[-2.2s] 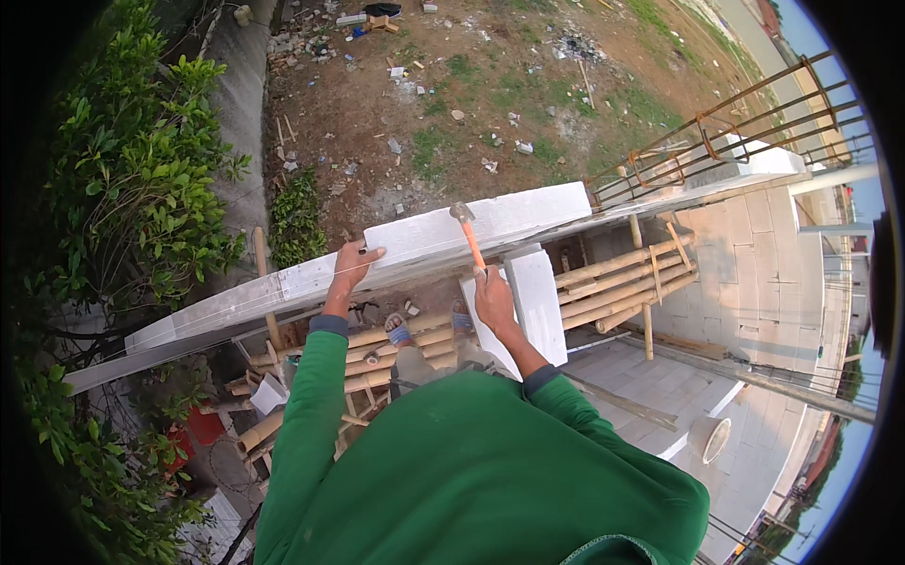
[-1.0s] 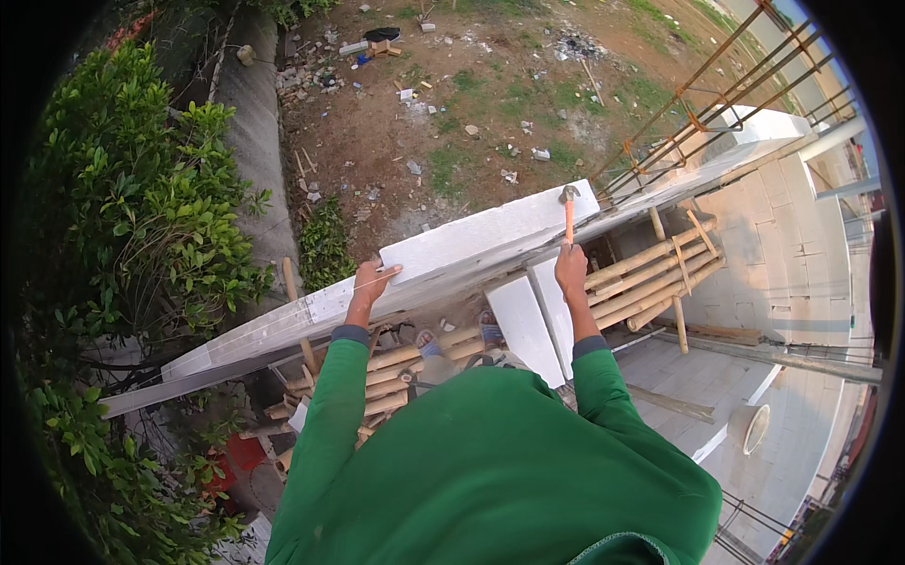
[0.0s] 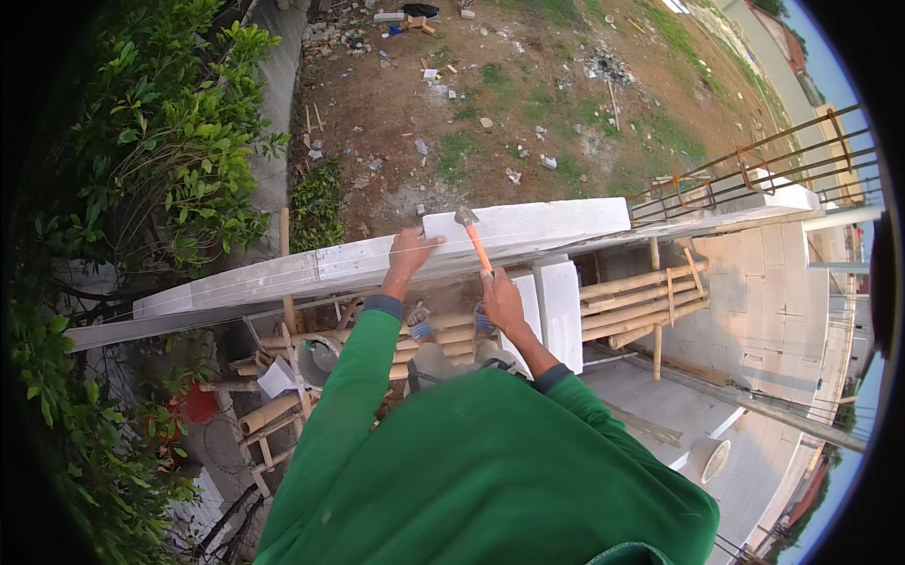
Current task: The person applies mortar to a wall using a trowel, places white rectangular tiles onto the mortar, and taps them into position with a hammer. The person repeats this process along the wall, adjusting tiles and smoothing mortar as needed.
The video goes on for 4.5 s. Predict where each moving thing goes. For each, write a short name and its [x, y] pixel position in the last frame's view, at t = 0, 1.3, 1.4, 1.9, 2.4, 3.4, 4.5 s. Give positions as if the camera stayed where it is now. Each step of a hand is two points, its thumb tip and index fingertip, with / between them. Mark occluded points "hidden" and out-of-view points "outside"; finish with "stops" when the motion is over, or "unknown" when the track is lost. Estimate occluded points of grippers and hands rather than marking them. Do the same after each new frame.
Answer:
hammer with orange handle: [477, 243] hidden hidden [521, 401] [552, 334] [470, 347] [456, 404]
left hand: [443, 240]/[426, 234] [427, 339]/[425, 329] [404, 347]/[395, 341] [383, 333]/[389, 323] [408, 406]/[403, 403] [325, 397]/[324, 396] [264, 274]/[244, 269]
right hand: [484, 273]/[493, 283] [528, 418]/[529, 428] [518, 422]/[516, 432] [515, 411]/[511, 419] [554, 347]/[557, 351] [466, 360]/[465, 368] [451, 420]/[457, 430]

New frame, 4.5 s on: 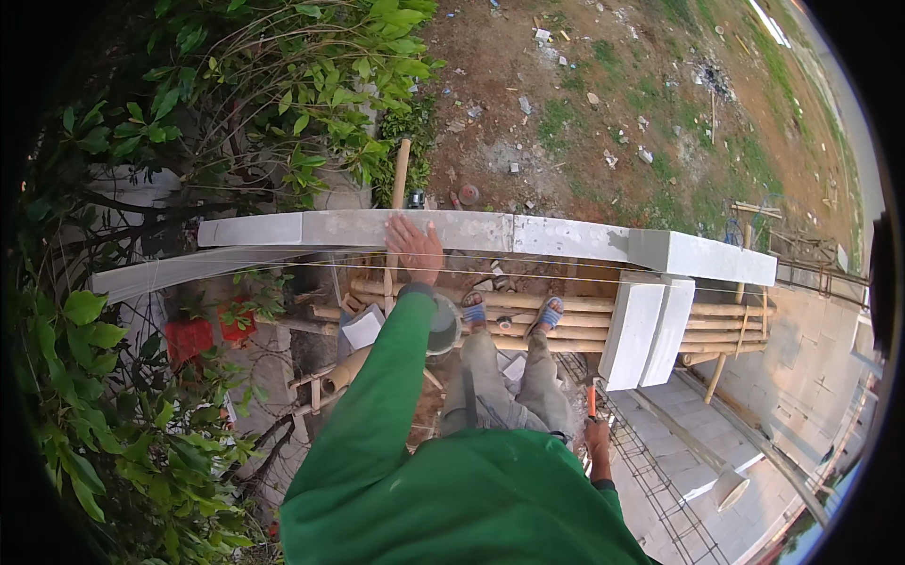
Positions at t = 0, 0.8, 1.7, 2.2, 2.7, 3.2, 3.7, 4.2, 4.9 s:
hammer with orange handle: [593, 403] hidden [594, 422] [512, 285] [522, 276] [491, 282] [506, 276] [504, 267] [537, 269]
left hand: [429, 224]/[400, 212] [358, 242]/[331, 236] [364, 229]/[338, 221] [440, 202]/[426, 191] [438, 204]/[427, 197] stops
right hand: [586, 418]/[586, 428] [574, 442]/[576, 450] [588, 442]/[592, 450] [515, 313]/[519, 314] [512, 295]/[503, 308] [491, 299]/[495, 305] [505, 294]/[509, 300] [508, 288]/[512, 290] [531, 285]/[530, 291]

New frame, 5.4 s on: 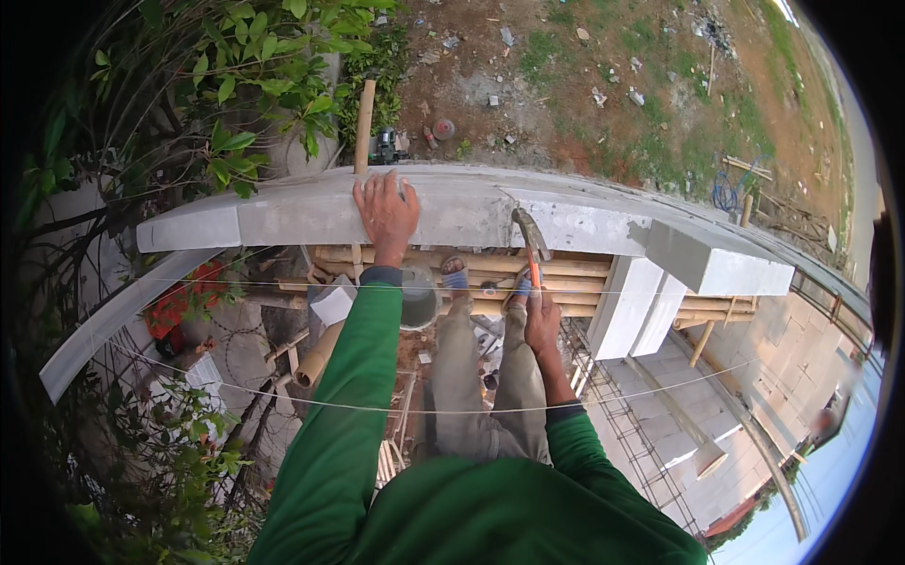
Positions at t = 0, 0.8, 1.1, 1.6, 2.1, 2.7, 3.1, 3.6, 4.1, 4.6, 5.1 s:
hammer with orange handle: [534, 263] [511, 280] [500, 276] [466, 272] [487, 273] [471, 265] [459, 252] [478, 257] [503, 254] [523, 258] [512, 281]
right hand: [528, 293]/[527, 296] [517, 305]/[519, 305] [505, 301]/[506, 303] [477, 299]/[486, 303] [488, 300]/[493, 301] [472, 289]/[480, 292] [468, 279]/[476, 277] [481, 283]/[486, 288] [505, 288]/[504, 290] [523, 286]/[519, 302] [515, 305]/[514, 313]

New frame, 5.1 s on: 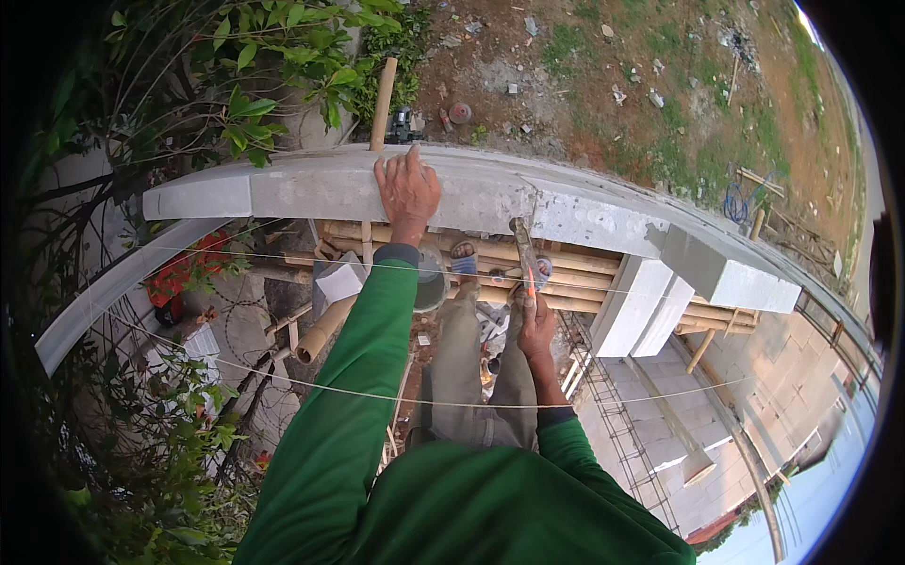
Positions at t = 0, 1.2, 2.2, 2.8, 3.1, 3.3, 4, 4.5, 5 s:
hammer with orange handle: [527, 270] [517, 276] [582, 350] [587, 353] [596, 348] [590, 348] [579, 275] [567, 277] [558, 280]
grey mortar bucket: [428, 281] [428, 281] [428, 281] [428, 281] [428, 281] [428, 281] [428, 281] [415, 278] [406, 269]
left hand: [424, 166]/[415, 147] [424, 163]/[414, 143] [343, 223]/[308, 216] [389, 238]/[362, 217] [401, 306]/[392, 294] [435, 329]/[434, 324] [449, 299]/[454, 301] [441, 296]/[448, 287] [426, 291]/[425, 289]
right hand: [528, 294]/[526, 303] [518, 306]/[516, 312] [582, 369]/[573, 381] [586, 367]/[584, 389] [586, 371]/[591, 385] [586, 364]/[593, 373] [584, 292]/[592, 294] [553, 293]/[560, 295] [571, 282]/[575, 280]

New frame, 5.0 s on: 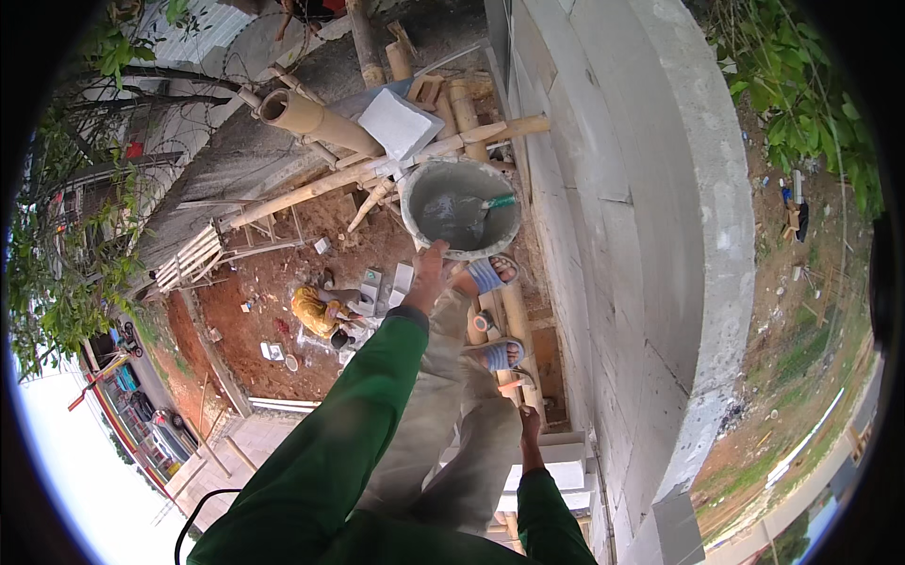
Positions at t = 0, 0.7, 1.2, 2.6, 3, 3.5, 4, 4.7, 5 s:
grey mortar bucket: [460, 208] [543, 509] [545, 563] [494, 495] [454, 505] [459, 500] [474, 515] [517, 564] [524, 554]
trowel with green handle: [478, 212] [507, 350] [520, 326] [612, 389] [661, 402] [652, 348] [660, 334] [520, 349] [502, 357]
left hand: [439, 248]/[437, 244] [446, 461]/[448, 446] [449, 522]/[449, 492] [384, 462]/[391, 438] [338, 478]/[349, 454] [339, 480]/[347, 446] [350, 488]/[361, 459] [424, 523]/[425, 493] [433, 513]/[431, 486]
right hand: [518, 406]/[519, 407] [525, 487]/[532, 477] [539, 480]/[555, 464] [596, 519]/[610, 500] [639, 486]/[654, 482] [638, 465]/[653, 457] [648, 456]/[651, 447] [512, 499]/[529, 486] [489, 536]/[518, 503]

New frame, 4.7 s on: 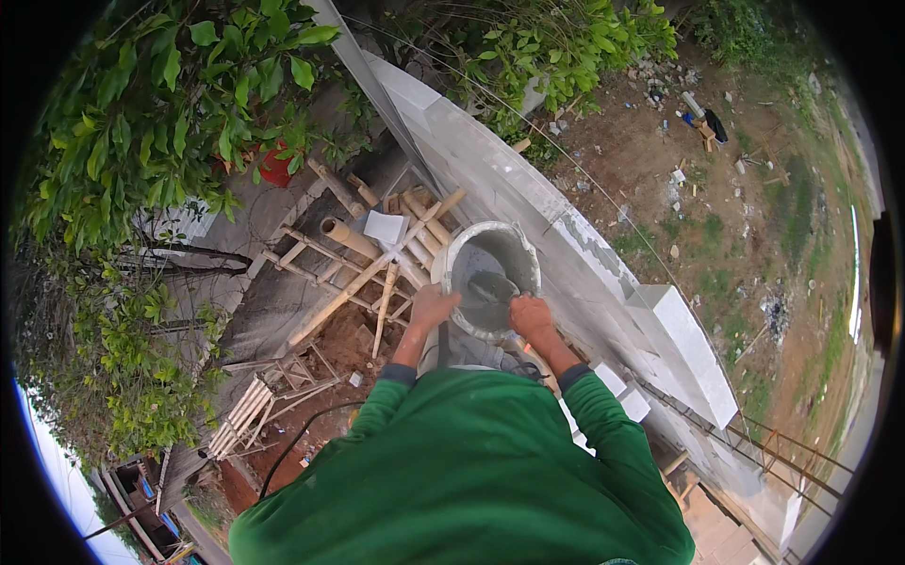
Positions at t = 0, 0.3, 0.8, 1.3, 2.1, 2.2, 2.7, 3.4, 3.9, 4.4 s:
grey mortar bucket: [489, 280] [491, 278] [446, 253] [378, 234] [417, 219] [426, 219] [479, 232] [499, 244] [472, 230] [400, 190]
trowel with green handle: [496, 290] [485, 294] [547, 272] [548, 207] [570, 234] [568, 243] [495, 233] [483, 260] [523, 256] [569, 226]
left hand: [454, 297]/[453, 297] [457, 296]/[455, 296] [414, 257]/[415, 259] [366, 254]/[365, 243] [382, 222]/[386, 225] [391, 218]/[395, 222] [441, 219]/[439, 220] [462, 240]/[462, 239] [437, 228]/[436, 227] [363, 193]/[364, 197]
right hand: [509, 316]/[516, 310] [497, 317]/[510, 311] [546, 297]/[554, 299] [537, 232]/[548, 234] [546, 258]/[556, 260] [547, 261]/[554, 267] [491, 258]/[499, 254] [491, 285]/[499, 285] [523, 286]/[530, 286] [563, 247]/[565, 258]

